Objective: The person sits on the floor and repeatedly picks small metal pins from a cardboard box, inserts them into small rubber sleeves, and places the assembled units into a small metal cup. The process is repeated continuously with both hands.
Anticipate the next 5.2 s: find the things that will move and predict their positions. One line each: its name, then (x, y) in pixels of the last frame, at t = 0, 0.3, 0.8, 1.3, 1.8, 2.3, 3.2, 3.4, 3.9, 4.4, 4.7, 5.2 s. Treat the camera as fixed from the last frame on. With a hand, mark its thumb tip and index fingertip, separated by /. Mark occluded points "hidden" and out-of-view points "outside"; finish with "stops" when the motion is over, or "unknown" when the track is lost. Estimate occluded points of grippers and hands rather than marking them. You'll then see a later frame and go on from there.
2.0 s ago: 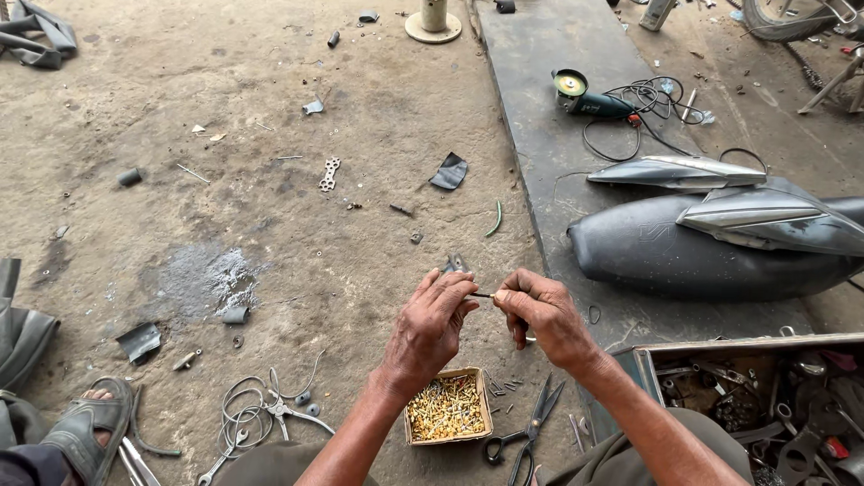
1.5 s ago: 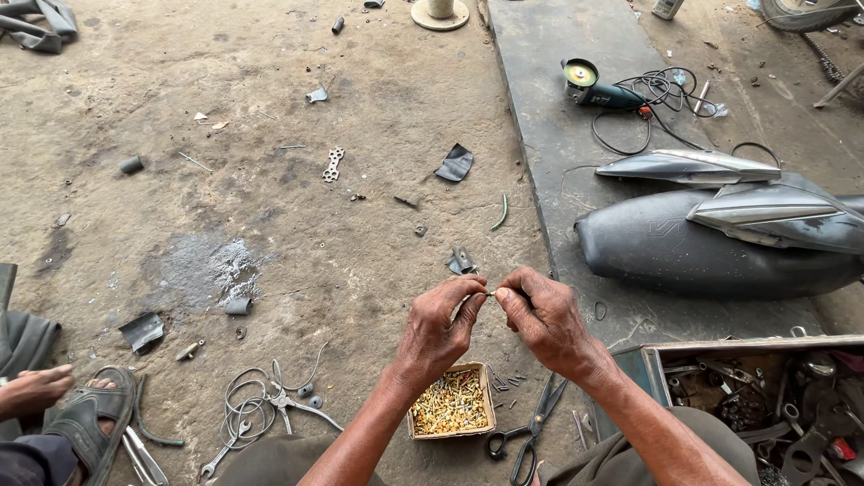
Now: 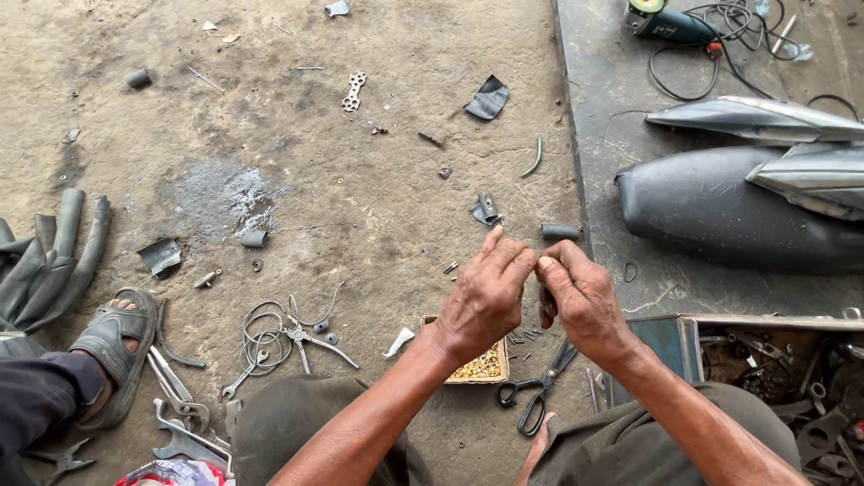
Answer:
brass pin with black rubber sleeve: hidden (532, 242) (530, 257) (529, 246) (528, 236) (439, 209) hidden hidden hidden hidden hidden hidden
left hand: (513, 274)/(533, 250) (516, 253)/(526, 235) (530, 263)/(533, 252) (510, 268)/(530, 241) (503, 246)/(511, 240) (438, 217)/(438, 204) (467, 290)/(462, 270) (475, 283)/(472, 264) (492, 240)/(480, 237) (501, 240)/(487, 240) (495, 248)/(480, 244) (490, 256)/(482, 254)
right hand: (546, 261)/(539, 274) (541, 243)/(539, 252) (536, 259)/(542, 256) (544, 246)/(539, 261) (544, 237)/(536, 251) (508, 294)/(503, 301) (478, 277)/(472, 278) (477, 295)/(478, 288) (490, 312)/(494, 314) (460, 340)/(478, 316) (445, 348)/(460, 322) (479, 348)/(479, 341)

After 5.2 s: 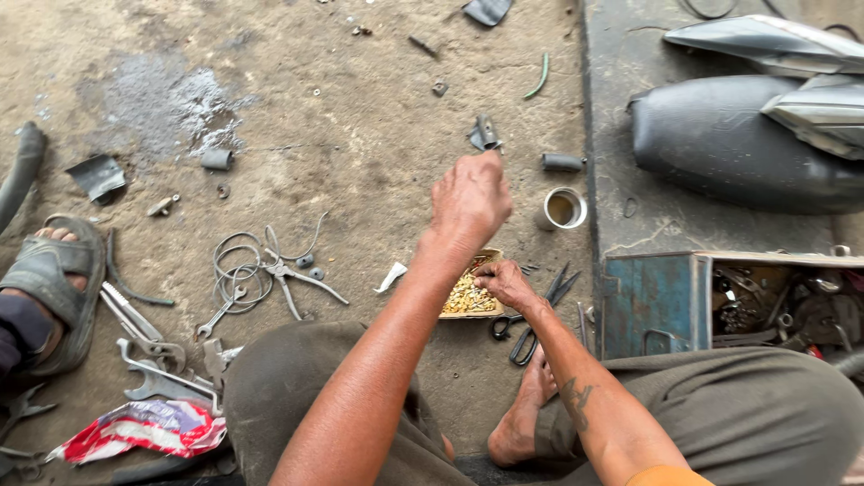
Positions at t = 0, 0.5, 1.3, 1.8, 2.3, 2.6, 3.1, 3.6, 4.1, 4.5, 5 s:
small brass pin: hidden (514, 215) (531, 182) (516, 173) (520, 183) (520, 187) (537, 170) (650, 141) (648, 132) (656, 127) (650, 121)
small black rubber sleeve: hidden hidden hidden hidden hidden hidden hidden hidden (680, 130) (678, 126) (658, 119)
left hand: (500, 183)/(490, 180) (514, 234)/(505, 215) (523, 187)/(524, 182) (511, 180)/(514, 173) (513, 184)/(519, 182) (513, 189)/(518, 185) (531, 170)/(537, 171) (628, 151)/(638, 160) (642, 140)/(645, 130) (644, 140)/(651, 120) (640, 134)/(648, 115)
right hand: (471, 281)/(470, 274) (522, 213)/(516, 227) (515, 286)/(522, 298) (546, 256)/(551, 262) (552, 213)/(549, 211) (554, 210)/(551, 209) (591, 184)/(585, 187) (678, 146)/(675, 121) (699, 148)/(685, 137) (698, 131)/(686, 119) (684, 125)/(668, 116)

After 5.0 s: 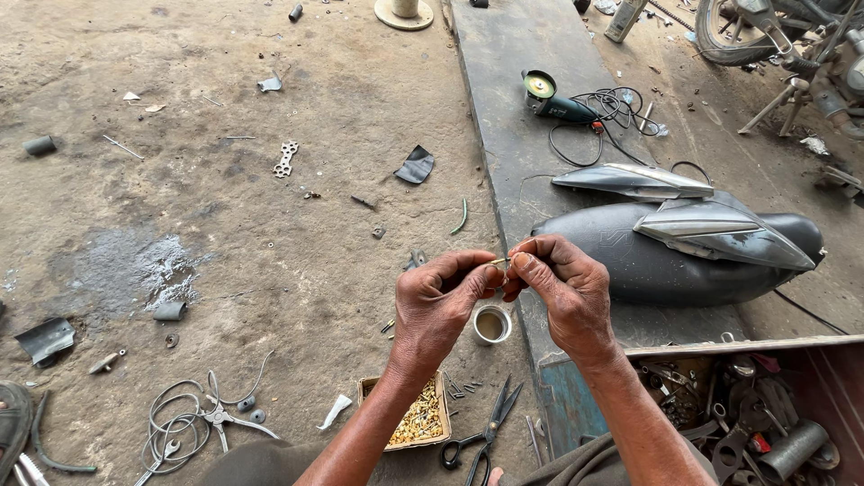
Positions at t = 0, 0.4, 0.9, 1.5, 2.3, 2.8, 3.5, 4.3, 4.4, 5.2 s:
small brass pin: (497, 262) (497, 265) (497, 266) (491, 262) (484, 272) (479, 275) (482, 278) (476, 287) (475, 288) (475, 280)
small black rubber sleeve: (508, 259) (505, 263) (506, 265) (499, 260) (491, 272) (489, 274) (487, 278) (480, 286) (479, 287) (480, 280)
left hand: (490, 272)/(496, 258) (491, 275)/(495, 262) (492, 273)/(499, 262) (485, 269)/(493, 259) (480, 275)/(488, 266) (470, 277)/(482, 270) (474, 284)/(481, 275) (469, 288)/(477, 286) (470, 291)/(473, 289) (461, 283)/(473, 285)
right hand: (524, 262)/(515, 256) (519, 265)/(512, 258) (518, 268)/(510, 260) (514, 265)/(505, 259) (503, 271)/(497, 269) (493, 278)/(488, 276) (497, 277)/(493, 275) (489, 287)/(484, 289) (487, 288)/(484, 289) (491, 287)/(483, 279)

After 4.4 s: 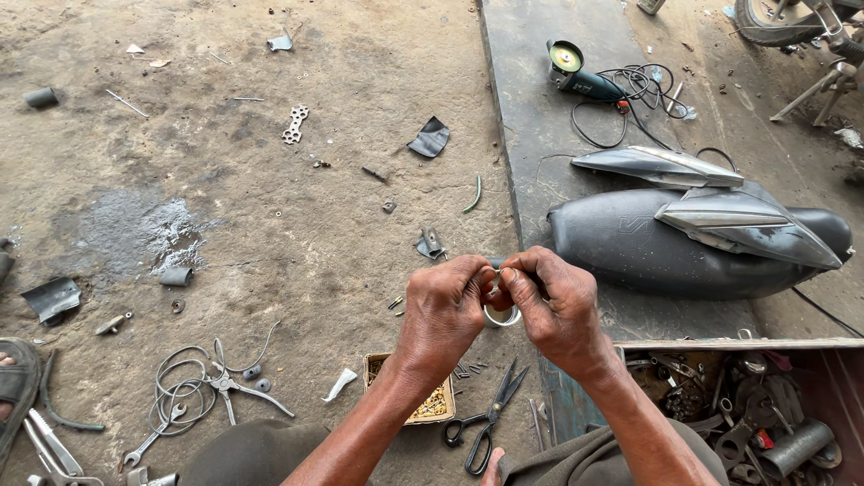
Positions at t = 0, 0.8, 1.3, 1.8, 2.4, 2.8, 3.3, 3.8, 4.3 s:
small brass pin: (495, 271) (496, 264) (495, 269) (497, 274) (476, 283) (482, 275) (482, 279) (474, 286) (457, 248)
small black rubber sleeve: (499, 271) (502, 264) (501, 269) (502, 274) (494, 274) (489, 275) (488, 279) (474, 258) (461, 239)
left hand: (490, 275)/(492, 273) (481, 266)/(493, 269) (483, 266)/(491, 269) (484, 275)/(490, 281) (468, 282)/(479, 292) (471, 269)/(481, 285) (468, 281)/(474, 290) (467, 285)/(468, 293) (447, 246)/(467, 261)
right hand: (507, 272)/(504, 273) (513, 271)/(505, 263) (514, 275)/(507, 271) (512, 275)/(506, 277) (484, 289)/(485, 290) (504, 282)/(497, 273) (497, 284)/(496, 278) (482, 287)/(483, 288) (485, 251)/(482, 238)

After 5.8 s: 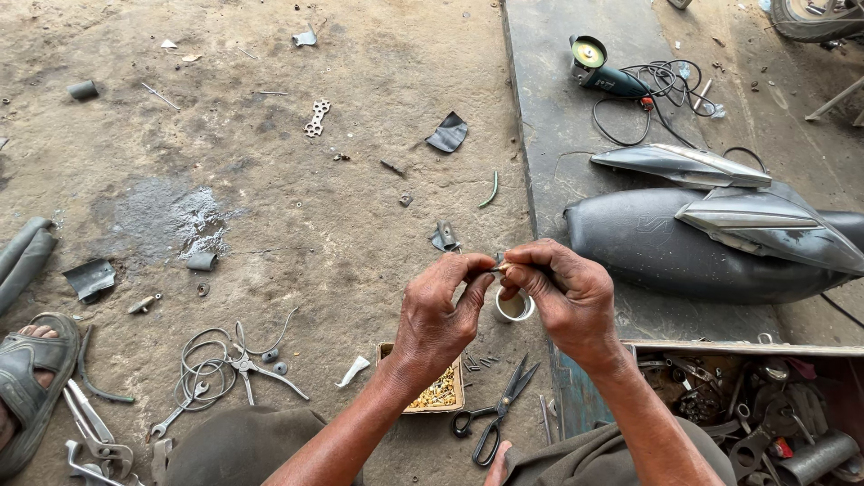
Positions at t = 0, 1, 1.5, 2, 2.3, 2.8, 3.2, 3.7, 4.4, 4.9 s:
small brass pin: (499, 269) (501, 295) (499, 288) (497, 282) (498, 286) (500, 297) (497, 300) hidden hidden hidden
left hand: (491, 281)/(491, 265) (490, 309)/(493, 291) (479, 316)/(489, 287) (476, 299)/(487, 273) (486, 300)/(490, 283) (488, 309)/(495, 290) (478, 316)/(492, 295) (481, 289)/(482, 283) (495, 281)/(492, 272) (479, 297)/(482, 294)
right hand: (512, 275)/(508, 262) (506, 300)/(512, 290) (500, 296)/(502, 298) (513, 275)/(508, 289) (509, 278)/(507, 289) (506, 298)/(507, 294) (506, 297)/(502, 306) (498, 275)/(495, 286) (507, 282)/(510, 271) (495, 299)/(498, 292)

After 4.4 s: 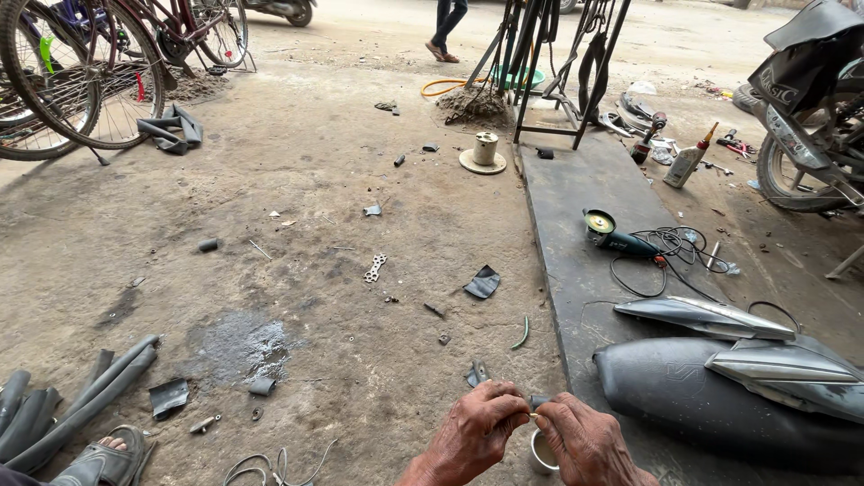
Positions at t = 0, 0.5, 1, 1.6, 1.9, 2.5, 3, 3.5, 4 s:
left hand: (527, 420)/(524, 411) (514, 438)/(516, 435) (501, 443)/(517, 422) (523, 441)/(528, 434) (513, 442)/(523, 438) (509, 417)/(518, 400) (516, 416)/(515, 409) (514, 417)/(518, 416) (510, 428)/(515, 430)
right hand: (539, 423)/(541, 413) (529, 441)/(532, 434) (528, 431)/(522, 443) (527, 444)/(531, 434) (531, 438)/(529, 444) (536, 403)/(534, 424) (538, 411)/(533, 421) (541, 412)/(535, 422) (528, 422)/(525, 430)

